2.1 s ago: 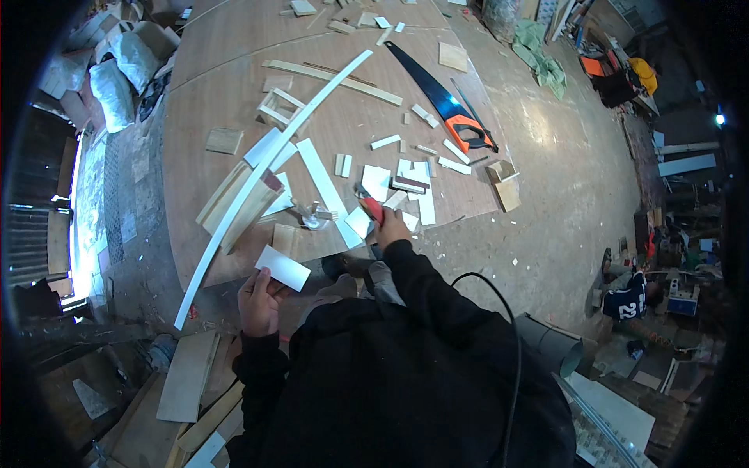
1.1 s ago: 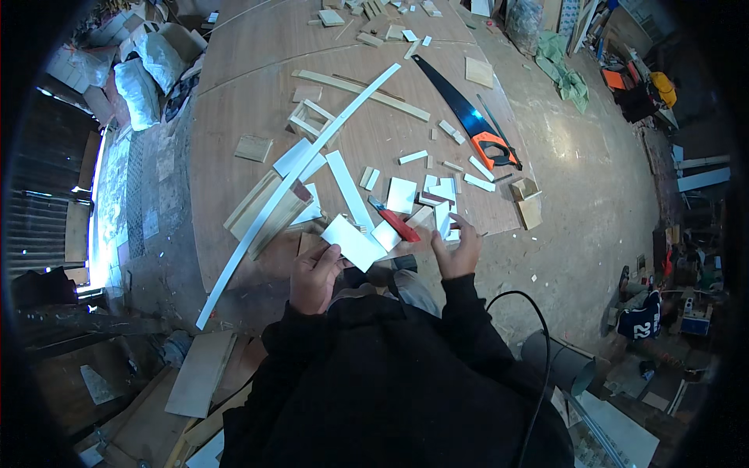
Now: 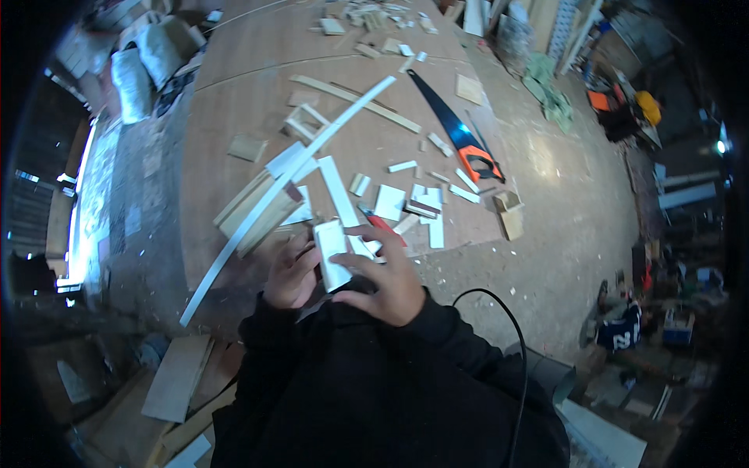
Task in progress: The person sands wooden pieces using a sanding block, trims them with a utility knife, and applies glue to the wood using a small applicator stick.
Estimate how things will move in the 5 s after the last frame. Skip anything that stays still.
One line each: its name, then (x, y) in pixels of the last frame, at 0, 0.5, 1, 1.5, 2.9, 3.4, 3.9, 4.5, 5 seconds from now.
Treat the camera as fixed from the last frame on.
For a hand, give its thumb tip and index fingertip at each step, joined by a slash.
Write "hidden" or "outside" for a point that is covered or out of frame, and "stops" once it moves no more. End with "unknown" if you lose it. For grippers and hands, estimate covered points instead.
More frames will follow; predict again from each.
wide white-faced plywood piece: (328, 254) (313, 270) (322, 283) (343, 286) (407, 227) (412, 247) (435, 253) (427, 256) (384, 262)
narrow white-faced plywood piece: (427, 202) (427, 202) (426, 200) (431, 192) (458, 221) (449, 240) (473, 246) (459, 251) (404, 259)
small white wood offcut: (337, 253) (372, 253) (415, 174) stops
sanding block with dark red sandpaper: (421, 209) (421, 209) (421, 209) (423, 183) (416, 191) stops
left hand: (319, 252)/(332, 229) (302, 266)/(307, 257) (311, 280)/(316, 270) (332, 287)/(334, 275) (422, 243)/(410, 210) (413, 250)/(408, 226) (441, 251)/(429, 229) (434, 258)/(419, 231) (379, 259)/(385, 252)
right hand: (345, 296)/(342, 259) (366, 273)/(374, 243) (417, 210)/(436, 189) (423, 197)/(441, 180) (452, 245)/(453, 213) (456, 269)/(446, 229) (469, 272)/(467, 239) (458, 275)/(455, 243) (410, 290)/(400, 248)

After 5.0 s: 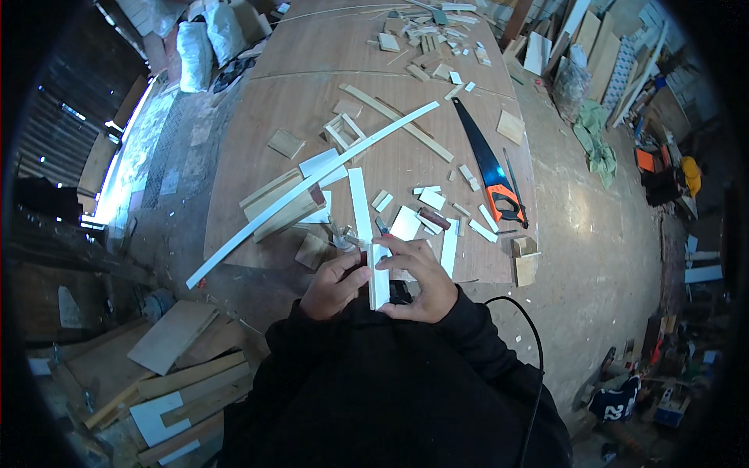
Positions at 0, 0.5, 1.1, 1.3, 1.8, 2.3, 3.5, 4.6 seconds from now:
wide white-faced plywood piece: (373, 276) (332, 293) (307, 246) (314, 242) (307, 246) stops
narrow white-faced plywood piece: (382, 276) (335, 293) (317, 282) (320, 281) (337, 287) (321, 280) (381, 257) (399, 251)
sanding block with dark red sandpaper: (432, 220) (432, 220) (432, 220) (432, 220) (432, 220) (436, 220) (430, 232) (426, 274)
left hand: (366, 272)/(377, 267) (330, 282)/(345, 282) (306, 258)/(307, 254) (312, 247)/(302, 243) (317, 279)/(332, 284) (319, 256)/(330, 262) (369, 251)/(371, 233) (369, 251)/(394, 248)
right hand: (386, 307)/(383, 265) (340, 318)/(336, 282) (320, 312)/(322, 273) (322, 315)/(327, 274) (343, 314)/(337, 275) (445, 231)/(448, 228) (439, 250)/(423, 223) (435, 273)/(426, 260)

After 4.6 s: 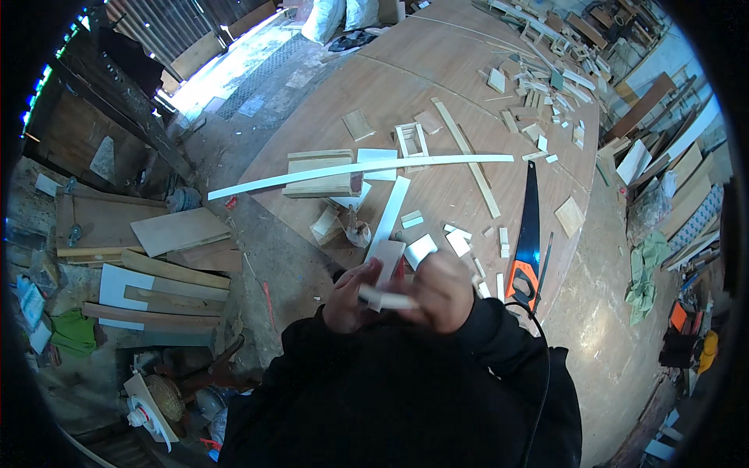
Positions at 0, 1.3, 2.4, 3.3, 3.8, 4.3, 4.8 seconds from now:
wide white-faced plywood piece: (325, 227) (325, 227) (325, 227) (325, 227) (325, 227) (325, 220) (295, 218)
narrow white-faced plywood piece: (384, 267) (378, 260) (321, 260) (293, 212) (313, 208) stops
sanding block with dark red sandpaper: (389, 298) (383, 273) (429, 199) (386, 204) (396, 266) (385, 263) (329, 229)
left hand: (357, 250)/(382, 261) (365, 249)/(390, 254) (319, 250)/(331, 274) (296, 209)/(302, 220) (320, 225)/(311, 211) (327, 236)/(323, 224) (303, 215)/(312, 228)
right hand: (396, 302)/(391, 284) (389, 283)/(383, 269) (424, 199)/(426, 189) (384, 204)/(389, 206) (398, 264)/(403, 265) (386, 264)/(392, 263) (325, 240)/(337, 236)

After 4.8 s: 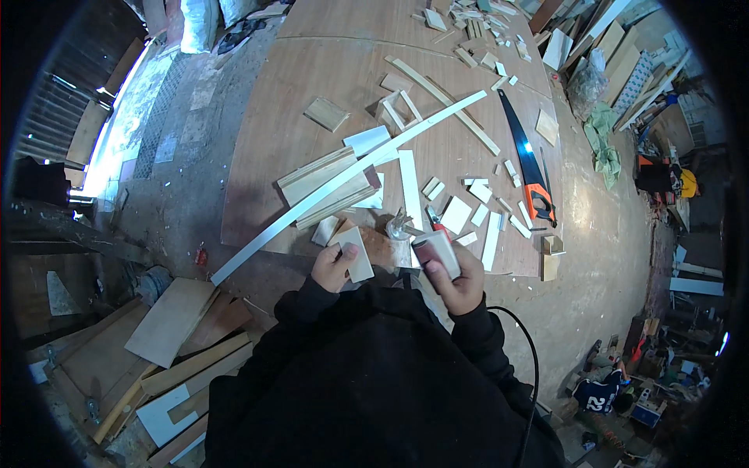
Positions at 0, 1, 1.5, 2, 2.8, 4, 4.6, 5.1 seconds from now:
wide white-faced plywood piece: (352, 254) (417, 288) (483, 318) (495, 319) (457, 351) (521, 353) (538, 364) (528, 339)
sanding block with dark red sandpaper: (435, 254) (485, 289) (529, 324) (534, 332) (520, 343) (524, 378) (525, 382) (568, 321)
left hand: (348, 244)/(359, 250) (403, 267)/(397, 264) (462, 305)/(464, 284) (463, 313)/(469, 302) (433, 334)/(438, 310) (489, 328)/(501, 330) (512, 340)/(514, 342) (499, 320)/(499, 301)
right hand: (430, 266)/(434, 253) (478, 300)/(482, 283) (524, 331)/(525, 318) (528, 340)/(527, 326) (515, 350)/(513, 336) (518, 379)/(528, 362) (517, 383)/(527, 373) (569, 326)/(569, 311)

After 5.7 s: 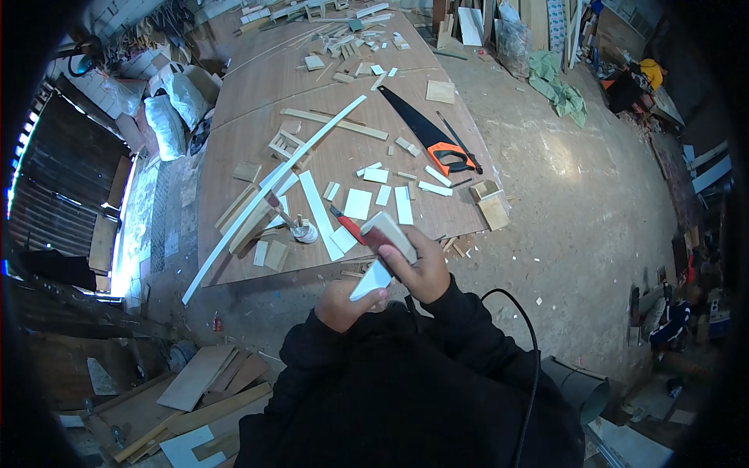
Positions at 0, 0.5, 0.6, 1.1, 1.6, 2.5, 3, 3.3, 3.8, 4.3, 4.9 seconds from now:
wide white-faced plywood piece: (371, 281) (352, 283) (352, 278) (327, 271) (287, 251) (244, 279) (260, 273) (280, 256) (304, 251) (324, 240) (339, 217)
narrow white-faced plywood piece: (261, 253) (261, 253) (261, 253) (261, 253) (261, 253) (261, 253) (261, 253) (261, 253) (274, 259) (278, 273) (286, 262)
sanding block with dark red sandpaper: (387, 239) (356, 263) (354, 248) (317, 240) (269, 218) (312, 257) (286, 249) stops
left hand: (378, 293)/(382, 287) (360, 275)/(358, 268) (356, 277)/(353, 267) (333, 272)/(327, 266) (299, 254)/(293, 247) (243, 274)/(248, 270) (263, 269)/(262, 268) (276, 264)/(279, 264) (278, 265)/(266, 261) (275, 276)/(277, 279) (278, 258)/(280, 256)
right hand: (384, 253)/(386, 232) (356, 275)/(362, 251) (356, 261)/(360, 239) (318, 253)/(322, 237) (271, 232)/(275, 218) (307, 258)/(324, 252) (265, 287)/(269, 268) (280, 271)/(291, 257) (301, 266)/(311, 261) (324, 251)/(330, 246) (348, 226)/(350, 219)

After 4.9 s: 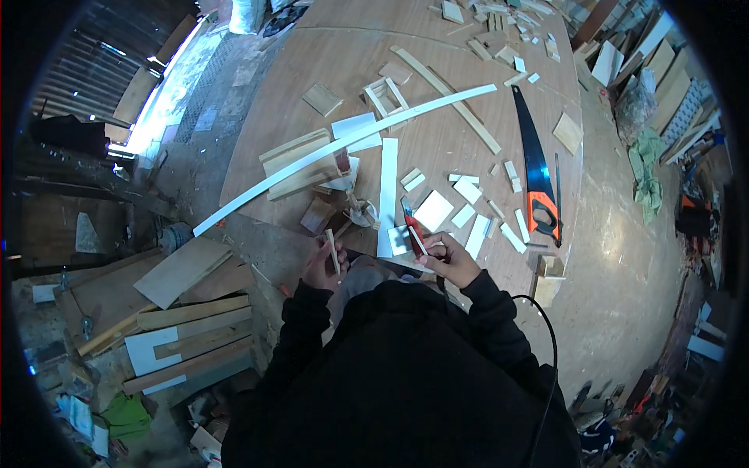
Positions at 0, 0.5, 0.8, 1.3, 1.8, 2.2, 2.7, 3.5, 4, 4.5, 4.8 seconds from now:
wide white-faced plywood piece: (418, 241) (395, 244) (372, 240) (389, 233) (355, 241) (332, 235) (336, 229) (310, 224) (290, 227) (299, 261) (309, 264)
narrow white-faced plywood piece: (334, 252) (362, 248) (360, 235) (320, 240) (313, 221) (304, 227) (326, 207) (313, 208) stops
thin glue applicator stick: hidden hidden hidden hidden hidden hidden (364, 217) (373, 208) (378, 204) (370, 204) (390, 194)
left hand: (325, 244)/(329, 239) (366, 252)/(365, 238) (367, 249)/(364, 229) (319, 231)/(323, 231) (314, 216)/(317, 213) (308, 219)/(310, 216) (335, 214)/(321, 211) (303, 220)/(305, 220) (281, 219)/(292, 228) (285, 255)/(300, 260) (293, 258)/(310, 262)
right hand: (423, 259)/(427, 248) (400, 266)/(394, 249) (371, 268)/(376, 245) (382, 256)/(389, 238) (343, 262)/(356, 245) (319, 254)/(333, 238) (323, 247)/(334, 236) (358, 208)/(367, 197) (378, 206)/(383, 199) (376, 206)/(379, 198) (400, 190)/(404, 185)

